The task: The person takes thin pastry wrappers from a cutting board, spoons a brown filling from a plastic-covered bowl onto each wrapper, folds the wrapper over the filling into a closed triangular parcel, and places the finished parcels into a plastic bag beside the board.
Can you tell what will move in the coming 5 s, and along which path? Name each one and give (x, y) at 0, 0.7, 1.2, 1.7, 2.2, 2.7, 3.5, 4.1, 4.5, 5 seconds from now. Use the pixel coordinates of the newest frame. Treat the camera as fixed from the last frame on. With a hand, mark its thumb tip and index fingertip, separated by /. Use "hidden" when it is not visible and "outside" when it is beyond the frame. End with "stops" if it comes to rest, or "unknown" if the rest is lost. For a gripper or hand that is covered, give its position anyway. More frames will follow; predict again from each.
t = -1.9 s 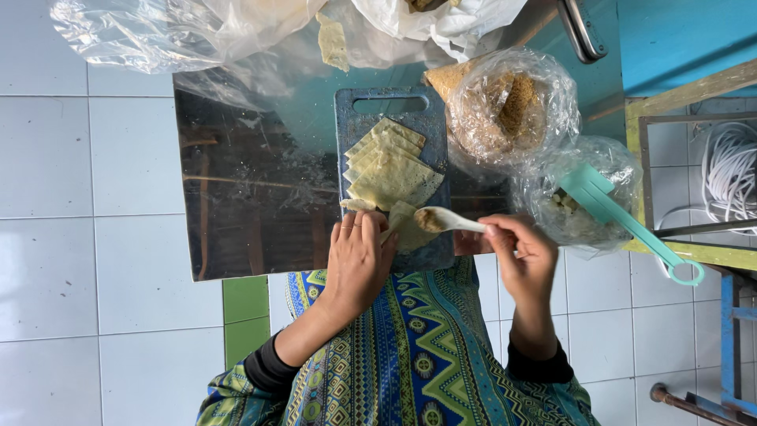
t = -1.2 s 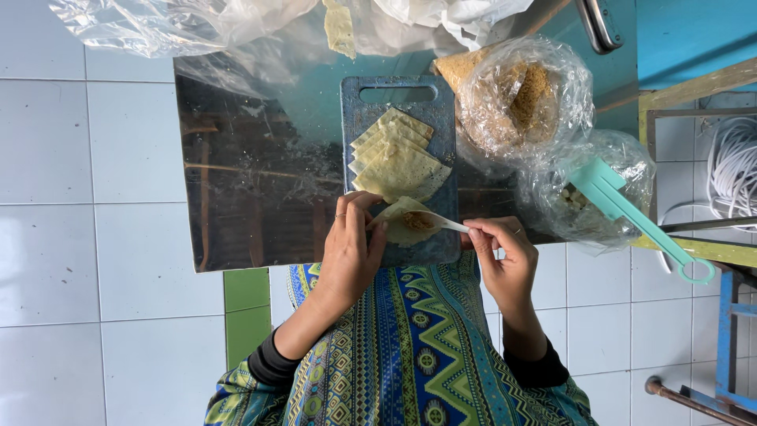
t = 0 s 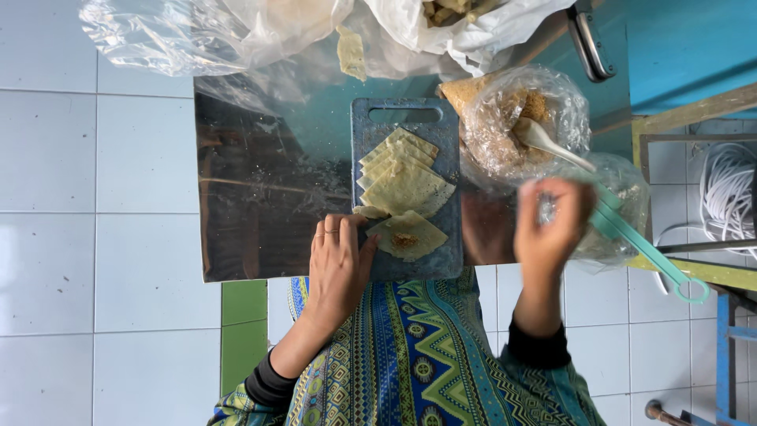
thin pastry wrapper: (407, 237) (408, 238) (415, 255) (412, 254) (412, 244) (411, 246) (411, 241) (409, 231) (408, 225) hidden
left hand: (375, 236)/(362, 220) (388, 240)/(378, 230) (393, 262)/(389, 249) (400, 285)/(400, 265) (400, 263)/(399, 254) (404, 263)/(403, 249) (404, 245)/(392, 240) (402, 225)/(382, 220) (363, 201)/(356, 192) (373, 196)/(363, 192)
right hand: (528, 180)/(541, 187) (434, 241)/(442, 235) (440, 252)/(448, 246) (423, 269)/(429, 255) (413, 264)/(416, 248) (418, 259)/(421, 250) (421, 241)/(430, 236) (423, 229)/(425, 220) (427, 233)/(418, 217) (420, 170)/(433, 155)

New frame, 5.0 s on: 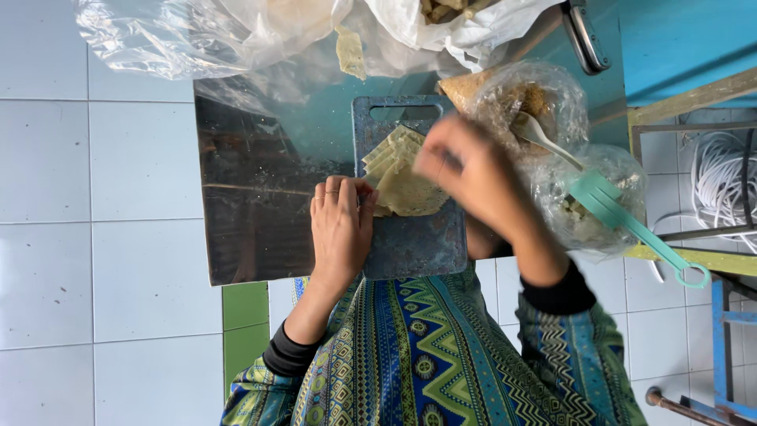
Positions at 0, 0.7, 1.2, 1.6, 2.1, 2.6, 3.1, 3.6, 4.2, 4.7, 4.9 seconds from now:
white plastic spoon: (545, 142) (545, 142) (545, 142) (545, 142) (541, 142) (541, 141) (566, 137) (439, 226) (440, 229) (551, 129) (547, 144)
thin pastry wrapper: (409, 189) (406, 184) (414, 172) (466, 175) (418, 226) (418, 226) (418, 226) (418, 226) (416, 229) (427, 228) (428, 229)
left hand: (373, 194)/(364, 190) (389, 198)/(386, 194) (380, 178)/(380, 173) (379, 183)/(381, 173) (388, 225)/(372, 215) (383, 223)/(372, 223) (403, 234)/(376, 205) (406, 254)/(383, 209) (405, 257)/(384, 212) (402, 259)/(394, 223) (402, 260)/(399, 227)
right hand: (421, 167)/(433, 152) (419, 181)/(417, 180) (431, 168)/(427, 171) (478, 202)/(477, 190) (545, 156)/(557, 149) (553, 150)/(552, 145) (590, 145)/(588, 140) (463, 229)/(461, 225) (463, 235)/(464, 229) (568, 143)/(574, 128) (478, 200)/(482, 195)

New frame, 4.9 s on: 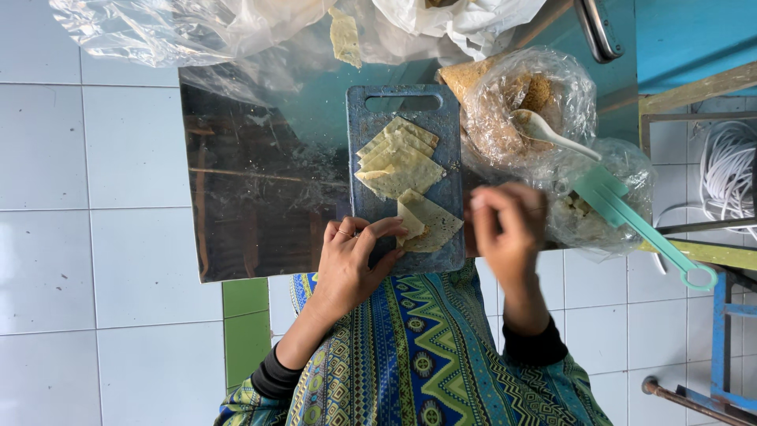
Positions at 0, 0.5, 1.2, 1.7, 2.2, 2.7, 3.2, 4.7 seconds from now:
thin pastry wrapper: (426, 224) (423, 223) (420, 222) (414, 220) (413, 220) (413, 219) (413, 216) (411, 207)
left hand: (399, 254)/(397, 221) (394, 238)/(396, 227) (402, 241)/(406, 219) (401, 238)/(400, 217) (396, 250)/(405, 232) (404, 238)/(399, 227) (407, 239)/(396, 231) (401, 219)/(399, 213)
right hand: (479, 194)/(484, 189) (441, 234)/(456, 219) (427, 239)/(447, 218) (423, 252)/(418, 238) (415, 266)/(419, 239) (421, 255)/(420, 235) (428, 237)/(428, 226) (422, 224)/(423, 213)

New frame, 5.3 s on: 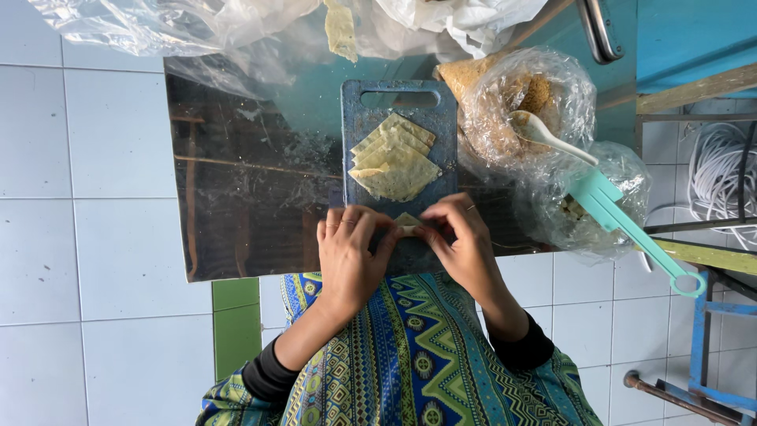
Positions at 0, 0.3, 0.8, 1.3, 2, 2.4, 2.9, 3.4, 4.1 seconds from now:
thin pastry wrapper: (406, 226) (404, 224) (406, 219) (414, 201) hidden hidden hidden hidden hidden
thin pastry wrapper: (395, 174) (395, 174) (395, 174) (395, 174) (395, 174) (396, 176) (405, 153) (448, 147) (416, 200)
left hand: (396, 232)/(387, 226) (397, 238)/(397, 226) (401, 226)/(402, 214) (386, 202)/(376, 173) (366, 176)/(357, 169) (368, 174)/(353, 169) (378, 160)/(365, 153) (370, 178)/(359, 156) (403, 209)/(390, 203)
right hand: (423, 228)/(425, 217) (419, 236)/(415, 223) (421, 229)/(414, 211) (430, 208)/(422, 183) (399, 169)/(399, 142) (419, 180)/(409, 168) (412, 169)/(417, 161) (456, 185)/(450, 171) (547, 135)/(558, 131)

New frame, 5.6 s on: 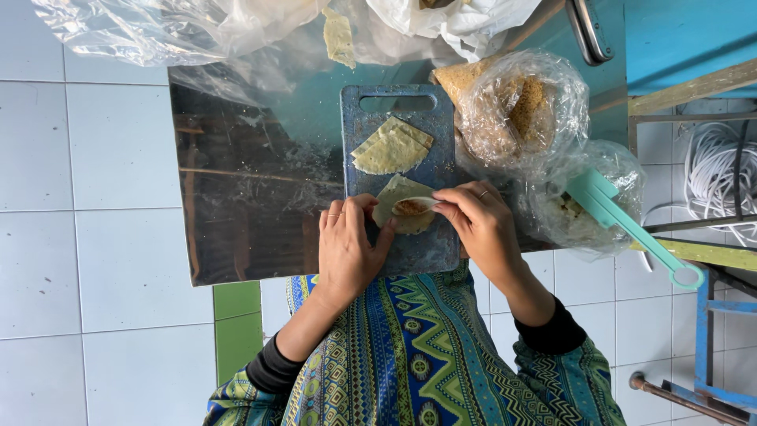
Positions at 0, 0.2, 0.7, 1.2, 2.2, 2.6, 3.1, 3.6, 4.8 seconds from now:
white plastic spoon: (427, 205) (425, 202) (437, 199) (463, 193) (541, 141) stops
left hand: (393, 222)/(374, 201) (394, 221)/(375, 198) (385, 220)/(373, 195) (382, 220)/(375, 199) (399, 234)/(371, 208) (380, 222)/(363, 208) (385, 222)/(373, 220) (385, 221)/(374, 211) (388, 227)/(388, 215)
right hand: (435, 206)/(440, 192) (434, 206)/(436, 196) (447, 198)/(449, 190) (476, 193)/(478, 187) (437, 203)/(449, 200) (431, 211)/(445, 197) (431, 211)/(446, 196) (438, 207)/(449, 192) (437, 209)/(448, 206)

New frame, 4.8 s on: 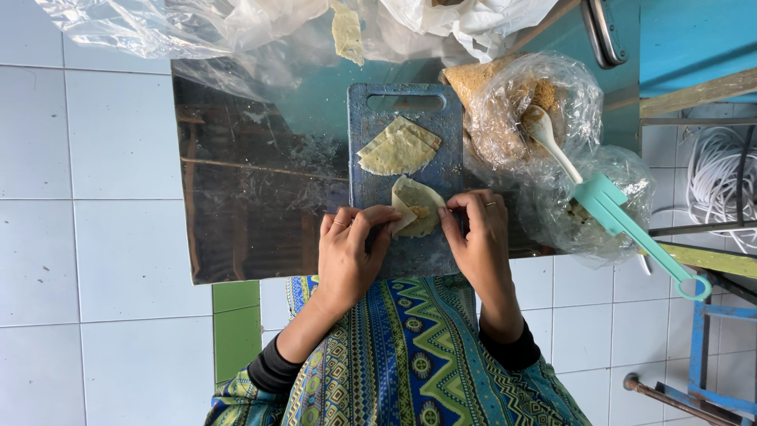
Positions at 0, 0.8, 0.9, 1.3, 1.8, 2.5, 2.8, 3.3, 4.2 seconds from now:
thin pastry wrapper: (415, 208) (405, 206) (406, 207) (406, 200) (406, 202) (405, 202) (403, 198) (403, 197) (400, 189)
left hand: (392, 227)/(392, 215) (386, 233)/(393, 214) (385, 239)/(393, 214) (395, 239)/(408, 212) (389, 218)/(389, 211) (397, 230)/(396, 215) (396, 212)/(391, 206) (396, 221)/(394, 207) (392, 185)/(377, 179)
right hand: (441, 210)/(453, 207) (412, 231)/(415, 216) (413, 236)/(414, 217) (410, 244)/(416, 218) (416, 230)/(414, 210) (419, 226)/(412, 213) (418, 213)/(416, 202) (415, 211)/(413, 201) (415, 189)/(415, 177)

